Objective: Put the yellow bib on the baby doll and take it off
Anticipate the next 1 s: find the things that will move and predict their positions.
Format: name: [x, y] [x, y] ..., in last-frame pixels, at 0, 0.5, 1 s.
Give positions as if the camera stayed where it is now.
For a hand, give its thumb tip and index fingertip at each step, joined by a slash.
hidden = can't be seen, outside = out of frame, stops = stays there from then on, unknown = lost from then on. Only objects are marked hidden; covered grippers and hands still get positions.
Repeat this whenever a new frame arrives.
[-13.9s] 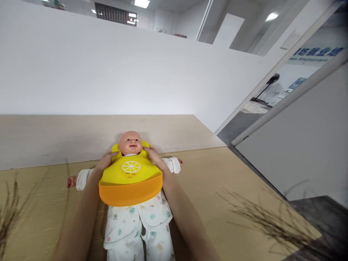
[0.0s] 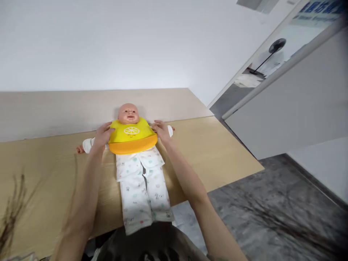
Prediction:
left hand: [115, 129]/[113, 123] [144, 201]/[151, 196] [144, 241]/[154, 232]
right hand: [155, 128]/[156, 124] [176, 174]/[177, 166] [164, 216]/[166, 192]

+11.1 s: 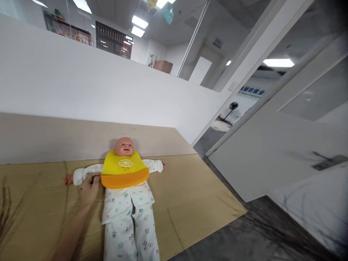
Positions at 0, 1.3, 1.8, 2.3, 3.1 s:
baby doll in white pajamas: [127, 194] [126, 195] [120, 190] [122, 194] [122, 194]
left hand: [98, 176]/[100, 175] [72, 170]/[72, 172] unknown

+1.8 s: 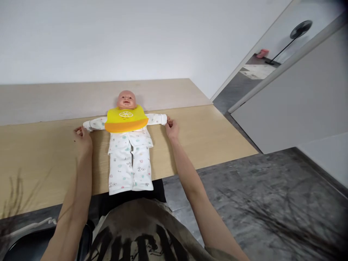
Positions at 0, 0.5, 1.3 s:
right hand: [167, 123]/[167, 122] [164, 143]/[162, 141] [162, 141]/[159, 141]

